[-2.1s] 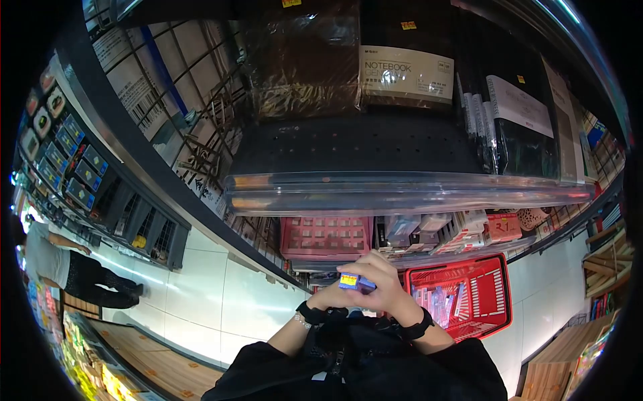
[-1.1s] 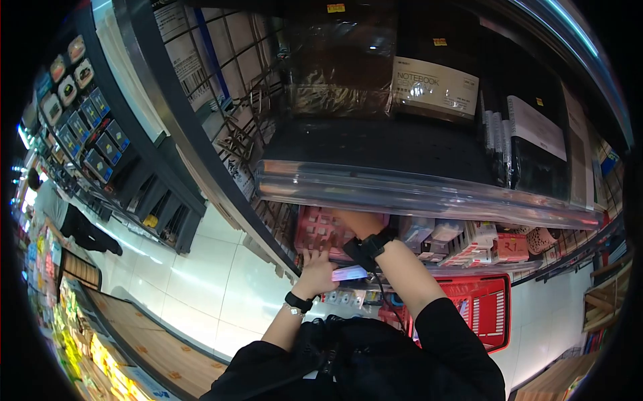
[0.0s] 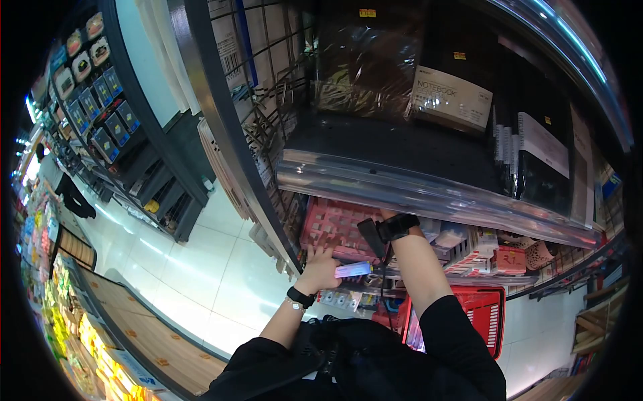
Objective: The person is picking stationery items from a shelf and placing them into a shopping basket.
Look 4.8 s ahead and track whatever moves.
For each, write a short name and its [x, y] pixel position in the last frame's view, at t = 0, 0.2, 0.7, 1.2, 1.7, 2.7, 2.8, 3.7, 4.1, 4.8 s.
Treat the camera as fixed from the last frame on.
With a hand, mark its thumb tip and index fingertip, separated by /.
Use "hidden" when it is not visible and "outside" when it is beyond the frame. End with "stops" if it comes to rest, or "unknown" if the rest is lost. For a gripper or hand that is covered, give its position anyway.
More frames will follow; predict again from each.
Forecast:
bunch of blue-pink pen packs: [352, 270] [353, 270] [351, 270] [352, 269] [366, 273] [392, 330] [396, 340] [421, 389] [436, 383] [460, 340]
left hand: [338, 275]/[338, 266] [338, 275]/[339, 266] [339, 274]/[338, 265] [340, 274]/[339, 262] [355, 285]/[357, 261] [378, 331]/[385, 328] [383, 343]/[391, 339] [415, 380]/[415, 384] [442, 363]/[438, 376] [447, 332]/[449, 335]

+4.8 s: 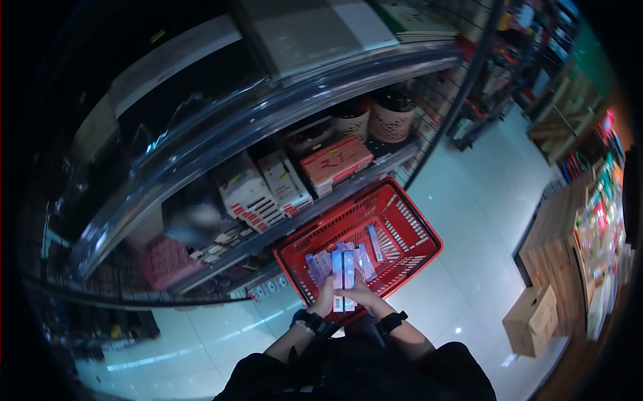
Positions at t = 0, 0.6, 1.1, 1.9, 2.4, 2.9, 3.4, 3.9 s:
bunch of blue-pink pen packs: [344, 279] [321, 279] stops
left hand: [334, 274]/[345, 272] [309, 299]/[311, 295] [313, 295]/[316, 294] [347, 318]/[334, 311] [347, 316]/[333, 309] [331, 315]/[323, 309] [338, 324]/[329, 319] [327, 326]/[321, 324]
right hand: [335, 290]/[352, 266] [319, 288]/[327, 272] [408, 248]/[404, 244] [423, 243]/[432, 223] [425, 235]/[430, 224] [428, 243]/[431, 239] [429, 243]/[434, 238] [424, 245]/[425, 239]

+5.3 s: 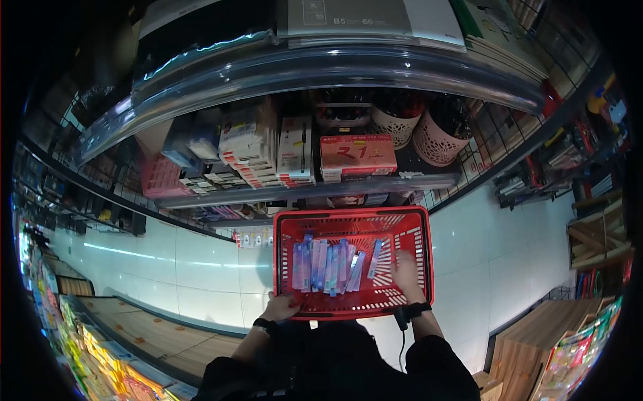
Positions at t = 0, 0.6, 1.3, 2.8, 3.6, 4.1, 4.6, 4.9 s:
single blue-pink pen pack: [375, 259] [376, 253] [358, 266] [348, 258] [359, 272] stops
left hand: [299, 306]/[294, 301] [302, 305]/[298, 300] [302, 306]/[298, 300] [298, 308]/[295, 304] [290, 295]/[290, 292] [169, 168]/[140, 154] [197, 151]/[177, 135] [191, 146]/[177, 135]
right hand: [396, 261]/[399, 253] [367, 255]/[382, 247] [351, 262]/[348, 264] [333, 254]/[332, 251] [403, 303]/[411, 305] [395, 307]/[398, 306] [403, 311]/[403, 303] [393, 328]/[399, 313]

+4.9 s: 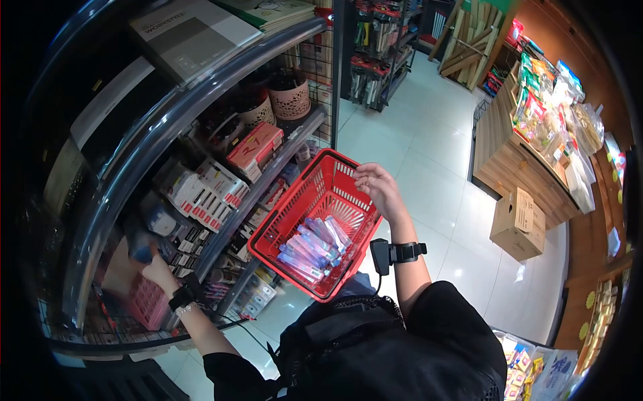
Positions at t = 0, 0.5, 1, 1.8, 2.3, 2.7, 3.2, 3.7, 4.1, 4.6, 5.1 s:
light blue plastic box: [142, 244] [141, 279] [307, 230] [344, 214] [354, 207] [348, 214] [349, 224] [357, 226] [356, 221] stops
left hand: [151, 239]/[135, 243] [150, 281]/[135, 295] [308, 246]/[298, 222] [319, 264]/[310, 257] [327, 290]/[315, 285] [328, 285]/[312, 282] [330, 282]/[318, 281] [330, 281]/[318, 282] [322, 278]/[310, 283] [190, 229]/[171, 225] [165, 215]/[140, 216]
right hand: [369, 175]/[361, 167] [330, 195]/[326, 191] [334, 225]/[320, 195] [354, 217]/[344, 204] [358, 208]/[353, 197] [355, 211]/[347, 204] [352, 217]/[342, 215] [356, 221]/[353, 218] [350, 215]/[350, 216] [360, 232]/[357, 229] [357, 236]/[353, 234]

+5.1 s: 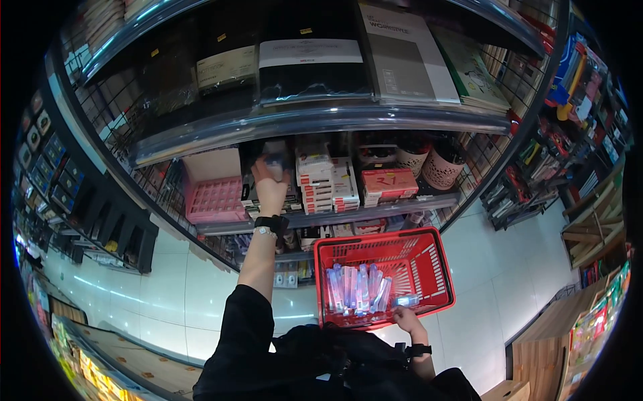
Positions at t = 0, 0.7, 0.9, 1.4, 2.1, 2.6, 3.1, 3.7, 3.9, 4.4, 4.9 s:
clear box with blue label: [274, 160] [313, 228] [335, 244] [366, 279] [386, 308] [381, 303] [411, 279] [403, 289] stops
left hand: [284, 169]/[266, 152] [293, 224]/[286, 200] [322, 241]/[315, 211] [364, 278]/[363, 249] [383, 317]/[391, 295] [379, 308]/[381, 290] [347, 335]/[345, 318] [347, 327]/[346, 318] stops
right hand: [395, 312]/[393, 307] [392, 289]/[391, 282] [378, 284]/[386, 255] [378, 294]/[395, 257] [391, 314]/[393, 292] [387, 311]/[389, 293] [412, 288]/[416, 269] [409, 289]/[405, 279] [408, 289]/[406, 281] [396, 294]/[408, 278] [396, 293]/[407, 279]

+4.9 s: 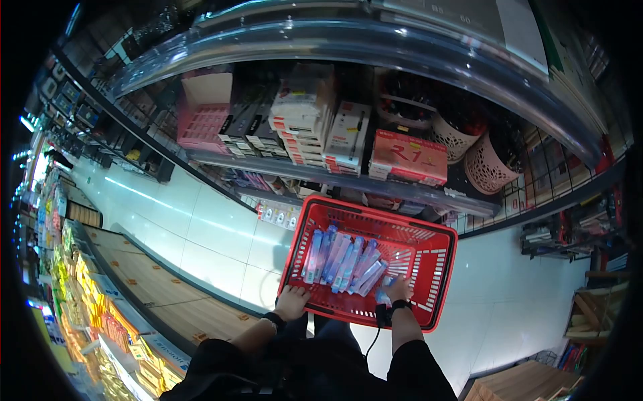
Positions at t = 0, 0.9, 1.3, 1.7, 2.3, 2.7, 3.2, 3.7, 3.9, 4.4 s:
clear pack of pen refills: [300, 100] [300, 100] [300, 100] [300, 100] [305, 106] [294, 116] [337, 298] [398, 316] [376, 306] [355, 301]
left hand: [306, 303]/[308, 293] [305, 306]/[310, 291] [309, 305]/[311, 294] [274, 173]/[273, 164] [303, 130]/[294, 89] [282, 127]/[276, 101] [324, 300]/[332, 291] [304, 294]/[312, 278] [287, 297]/[294, 283] [284, 296]/[288, 288]
right hand: [381, 286]/[402, 275] [389, 304]/[393, 302] [382, 309]/[384, 308] [385, 307]/[386, 307] [370, 323]/[369, 320] [365, 329]/[365, 325] [327, 325]/[348, 306] [394, 332]/[406, 325] [383, 318]/[391, 310] [361, 302]/[361, 297]

